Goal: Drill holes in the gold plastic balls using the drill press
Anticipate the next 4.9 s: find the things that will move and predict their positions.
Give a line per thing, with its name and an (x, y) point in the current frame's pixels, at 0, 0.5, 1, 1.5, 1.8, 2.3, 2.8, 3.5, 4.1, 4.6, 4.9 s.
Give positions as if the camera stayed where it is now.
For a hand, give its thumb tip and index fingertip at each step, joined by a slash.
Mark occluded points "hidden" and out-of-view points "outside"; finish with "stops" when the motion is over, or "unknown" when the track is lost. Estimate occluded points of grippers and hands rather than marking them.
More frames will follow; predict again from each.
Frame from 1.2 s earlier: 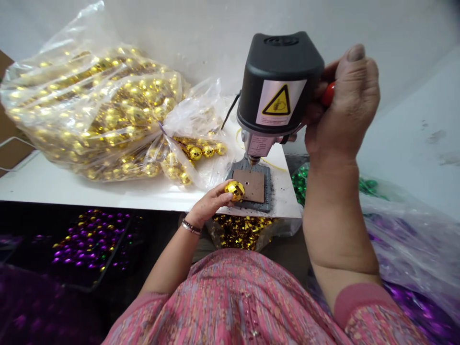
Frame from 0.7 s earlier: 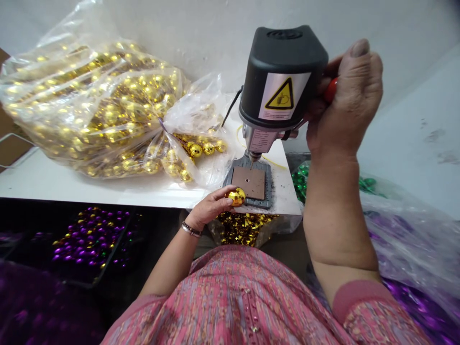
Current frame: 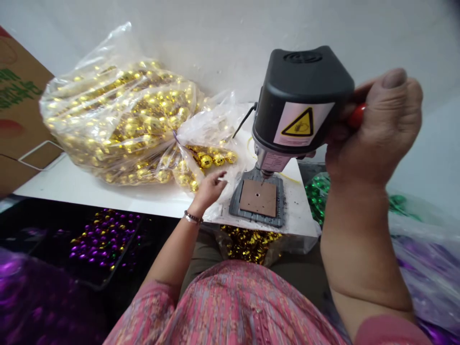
drill press lever with red knob: (356, 116) (358, 114) (359, 117) (357, 120) (360, 121) (364, 122) (361, 130) (333, 185) (321, 193) (345, 162) (353, 144)
gold plastic ball: hidden (218, 168) (229, 177) (238, 181) (247, 188) (254, 189) (259, 190) (260, 190) (260, 191) (260, 191) (256, 206)
left hand: (224, 181)/(226, 173) (218, 168)/(217, 165) (234, 182)/(230, 175) (240, 188)/(236, 170) (250, 196)/(249, 180) (255, 197)/(255, 180) (261, 201)/(262, 184) (261, 200)/(263, 185) (262, 200)/(263, 186) (262, 202)/(263, 183) (257, 222)/(262, 197)
right hand: (395, 73)/(350, 94) (406, 69)/(351, 95) (414, 73)/(349, 100) (407, 80)/(347, 101) (410, 72)/(355, 104) (430, 65)/(359, 104) (406, 88)/(352, 116) (335, 174)/(317, 168) (328, 191)/(315, 183) (378, 138)/(344, 140) (395, 107)/(350, 125)

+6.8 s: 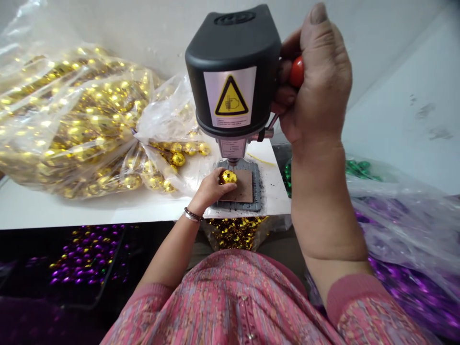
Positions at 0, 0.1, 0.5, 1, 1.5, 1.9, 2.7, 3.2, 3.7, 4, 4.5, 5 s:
drill press lever with red knob: (297, 72) (298, 72) (299, 73) (288, 152) (280, 174) (272, 178) (299, 89) (297, 84) (296, 87) (297, 89) (299, 92) (299, 95)
gold plastic ball: (229, 178) (232, 178) (236, 180) (235, 180) (236, 179) (235, 180) (230, 188) hidden hidden hidden hidden hidden
gold plastic ball: (178, 159) (178, 159) (178, 159) (178, 159) (178, 159) (178, 159) (178, 159) (178, 159) (191, 163) (202, 165) (219, 175) (230, 178)
left hand: (235, 185)/(229, 171) (236, 187)/(233, 170) (239, 189)/(234, 168) (239, 189)/(235, 169) (239, 189)/(237, 172) (239, 190)/(238, 173) (236, 198)/(234, 176) (192, 168)/(194, 161) (194, 167)/(195, 157) (209, 166)/(205, 157) (221, 177)/(220, 165) (233, 186)/(230, 170)
right hand: (320, 6)/(290, 50) outside/(293, 48) outside/(291, 52) (291, 123)/(277, 125) (283, 164)/(269, 158) (280, 173)/(269, 165) (334, 2)/(290, 62) (332, 3)/(293, 61) outside/(294, 66) (338, 29)/(291, 70) (339, 35)/(290, 72) (361, 10)/(293, 72)

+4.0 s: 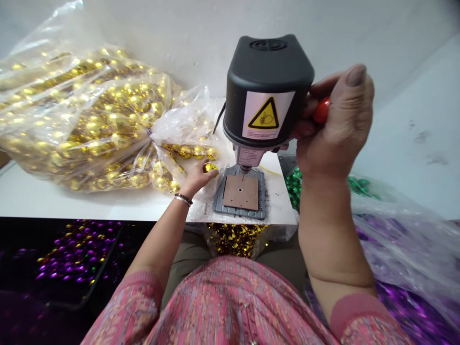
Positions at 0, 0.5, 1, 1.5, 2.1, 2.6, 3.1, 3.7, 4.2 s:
drill press lever with red knob: (323, 110) (324, 113) (326, 116) (320, 135) (299, 183) (290, 191) (320, 134) (319, 136) (319, 143)
gold plastic ball: (211, 169) (227, 180) (237, 184) (242, 186) (243, 185) (243, 185) (239, 204) hidden hidden
gold plastic ball: hidden hidden hidden hidden hidden hidden hidden (202, 151) (214, 168)
left hand: (217, 170)/(213, 161) (230, 183)/(229, 170) (240, 192)/(237, 176) (243, 195)/(242, 175) (244, 196)/(245, 179) (245, 196)/(246, 181) (236, 212)/(239, 187) (203, 159)/(201, 148) (212, 166)/(214, 160)
right hand: (368, 68)/(317, 93) (369, 72)/(315, 95) (395, 59)/(319, 95) (341, 106)/(305, 108) (299, 174)/(291, 165) (294, 181)/(288, 175) (355, 93)/(316, 108) (353, 105)/(310, 120) (353, 115)/(310, 126)

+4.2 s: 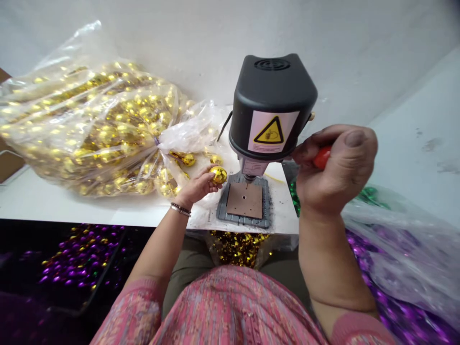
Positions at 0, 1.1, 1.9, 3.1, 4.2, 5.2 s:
drill press lever with red knob: (323, 157) (324, 156) (317, 171) (297, 201) (324, 145) (323, 155)
gold plastic ball: (218, 175) (246, 193) (247, 194) (246, 193) hidden hidden
left hand: (217, 173)/(218, 167) (247, 201)/(248, 184) (249, 203)/(250, 188) (249, 204)/(250, 188) (189, 163)/(190, 158) (218, 188)/(212, 172)
right hand: (356, 133)/(314, 141) (351, 124)/(312, 138) (335, 147)/(302, 152) (310, 195)/(289, 190) (358, 113)/(313, 130) (354, 128)/(313, 139)

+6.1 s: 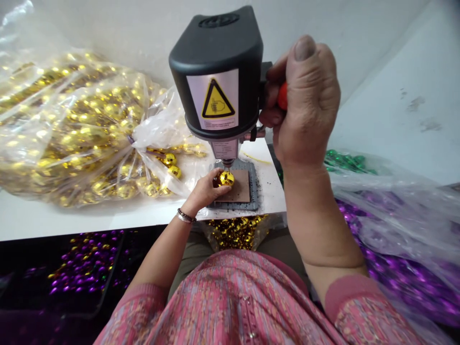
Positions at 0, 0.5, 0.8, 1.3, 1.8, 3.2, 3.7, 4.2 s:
drill press lever with red knob: (285, 96) (285, 97) (283, 115) (272, 169) (265, 179) (280, 125) (279, 131) (280, 135)
left hand: (229, 186)/(225, 171) (233, 190)/(231, 170) (234, 190)/(231, 169) (234, 190)/(234, 172) (235, 191)/(236, 174) (158, 167)/(147, 159) (145, 171)/(140, 165) (169, 182)/(171, 179)

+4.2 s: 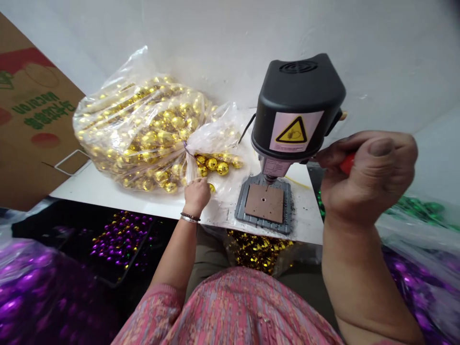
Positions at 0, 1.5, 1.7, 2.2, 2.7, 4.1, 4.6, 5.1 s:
drill press lever with red knob: (349, 164) (347, 169) (347, 169) (354, 158) (359, 109) (360, 133) (336, 190) (329, 197)
gold plastic ball: (210, 188) (228, 183) (236, 182) (247, 192) (251, 190) (266, 194) stops
left hand: (206, 184)/(208, 181) (225, 179)/(229, 180) (232, 180)/(236, 182) (251, 195)/(244, 182) (255, 195)/(250, 184) (269, 206)/(267, 185) (269, 206)/(270, 191) (268, 206)/(270, 190)
right hand: (385, 139)/(342, 148) (372, 149)/(336, 154) (371, 152)/(337, 153) (386, 126)/(339, 141) outside/(352, 91) (407, 87)/(355, 121) (337, 190)/(319, 197) (338, 210)/(311, 206)

